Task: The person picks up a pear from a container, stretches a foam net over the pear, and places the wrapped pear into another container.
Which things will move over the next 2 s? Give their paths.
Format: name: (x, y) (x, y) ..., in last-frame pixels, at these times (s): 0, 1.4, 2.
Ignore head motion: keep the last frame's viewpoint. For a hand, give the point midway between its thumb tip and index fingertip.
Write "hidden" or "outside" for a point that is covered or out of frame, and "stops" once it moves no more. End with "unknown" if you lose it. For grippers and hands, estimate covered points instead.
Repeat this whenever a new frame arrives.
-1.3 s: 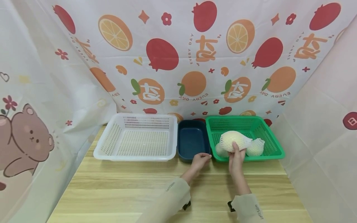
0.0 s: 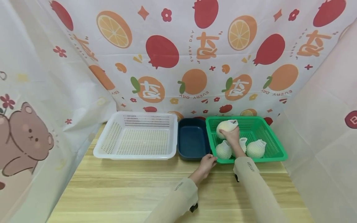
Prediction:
pear wrapped in white foam net: (225, 128) (219, 136) (219, 136)
right hand: (220, 127) (212, 133) (214, 130)

